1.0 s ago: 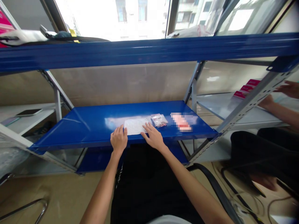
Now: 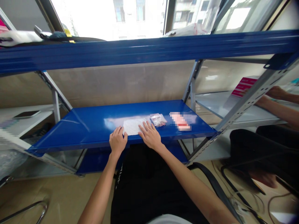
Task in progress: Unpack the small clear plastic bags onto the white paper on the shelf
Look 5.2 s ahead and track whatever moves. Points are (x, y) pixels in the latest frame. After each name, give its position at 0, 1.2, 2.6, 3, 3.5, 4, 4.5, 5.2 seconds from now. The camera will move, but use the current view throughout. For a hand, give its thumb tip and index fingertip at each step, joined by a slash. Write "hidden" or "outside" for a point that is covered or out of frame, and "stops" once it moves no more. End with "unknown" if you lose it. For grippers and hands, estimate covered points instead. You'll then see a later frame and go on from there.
small clear plastic bag: hidden (158, 119) (151, 128) (151, 131) (147, 125) (146, 129) stops
left hand: (125, 132)/(124, 128) (156, 120)/(156, 118) (146, 127)/(145, 127) (147, 130)/(148, 126) (144, 126)/(143, 128) (148, 128)/(147, 130) (148, 126)/(146, 131) (150, 124)/(150, 126)
right hand: (139, 133)/(139, 125) (160, 121)/(159, 118) (153, 128)/(153, 128) (152, 131)/(153, 129) (151, 119)/(153, 117) (144, 126)/(144, 128) (144, 125)/(143, 128) (149, 121)/(147, 125)

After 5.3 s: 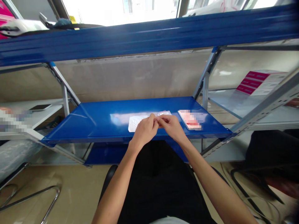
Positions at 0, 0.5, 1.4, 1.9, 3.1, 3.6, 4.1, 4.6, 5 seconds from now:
small clear plastic bag: (152, 124) (152, 123) (147, 116) (143, 116) (136, 112) (136, 112) (138, 106) (142, 109) (142, 106)
left hand: (156, 121)/(157, 123) (147, 119)/(149, 121) (146, 116)/(146, 115) (136, 115)/(135, 112) (133, 118)/(134, 116) (133, 118)/(134, 116) (133, 112)/(133, 111) (138, 111)/(138, 108) (141, 112)/(137, 108)
right hand: (155, 118)/(154, 122) (154, 119)/(154, 123) (151, 114)/(151, 112) (147, 113)/(150, 112) (137, 109)/(135, 109) (138, 108)/(136, 108) (143, 102)/(142, 102) (146, 110)/(147, 107) (144, 109)/(147, 108)

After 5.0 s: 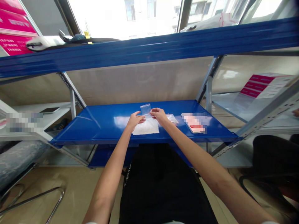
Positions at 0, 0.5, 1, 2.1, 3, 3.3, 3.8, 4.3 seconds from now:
small clear plastic bag: (146, 110) (139, 113) stops
left hand: (145, 116)/(141, 111) (136, 116)/(135, 111) (134, 117)/(135, 116) (170, 124)/(171, 123) (168, 122)/(166, 118) (167, 122)/(166, 117) (166, 122)/(164, 115) (169, 121)/(167, 115)
right hand: (148, 113)/(150, 111) (146, 116)/(144, 111) (143, 119)/(141, 118) (176, 122)/(175, 121) (177, 119)/(175, 118) stops

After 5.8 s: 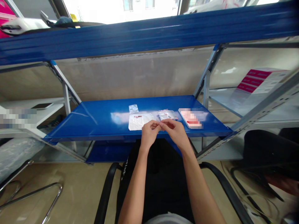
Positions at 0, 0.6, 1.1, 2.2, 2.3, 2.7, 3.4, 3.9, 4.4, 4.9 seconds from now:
small clear plastic bag: (159, 125) (158, 127) (158, 125) (155, 121) (155, 122) (153, 117) (147, 111) stops
left hand: (162, 125)/(162, 126) (159, 126)/(159, 127) (159, 122)/(157, 125) (152, 121)/(157, 121) (153, 120)/(157, 120) (152, 117)/(153, 115) (138, 111)/(140, 108) (141, 116)/(144, 112) stops
right hand: (160, 124)/(160, 124) (158, 122)/(159, 124) (159, 121)/(159, 122) (156, 118)/(158, 122) (155, 118)/(157, 122) (158, 116)/(158, 114) (153, 107)/(151, 109) (148, 108)/(146, 109) (148, 108)/(145, 107) (146, 109)/(144, 106)

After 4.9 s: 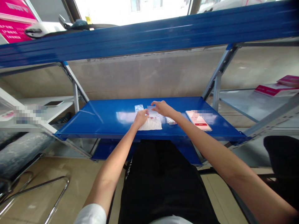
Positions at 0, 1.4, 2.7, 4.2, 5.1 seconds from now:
small clear plastic bag: (152, 112) (157, 106) (146, 109) (149, 109) (149, 109)
left hand: (148, 116)/(150, 113) (151, 112)/(150, 108) (142, 112)/(144, 111) (176, 122)/(174, 117) (165, 123)/(169, 116)
right hand: (152, 109)/(151, 106) (157, 111)/(159, 111) (150, 110)/(149, 110) (179, 117)/(179, 114) (173, 116)/(171, 117)

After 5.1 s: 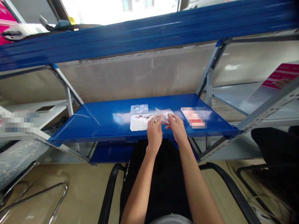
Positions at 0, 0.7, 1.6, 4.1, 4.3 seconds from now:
small clear plastic bag: (163, 116) (162, 126) (157, 128) (152, 122) (152, 123)
left hand: (160, 121)/(164, 115) (157, 124)/(158, 122) (160, 127)/(159, 128) (148, 122)/(149, 119) (148, 122)/(150, 121)
right hand: (167, 114)/(166, 115) (163, 124)/(163, 121) (157, 127)/(157, 125) (181, 126)/(173, 122) (161, 119)/(158, 119)

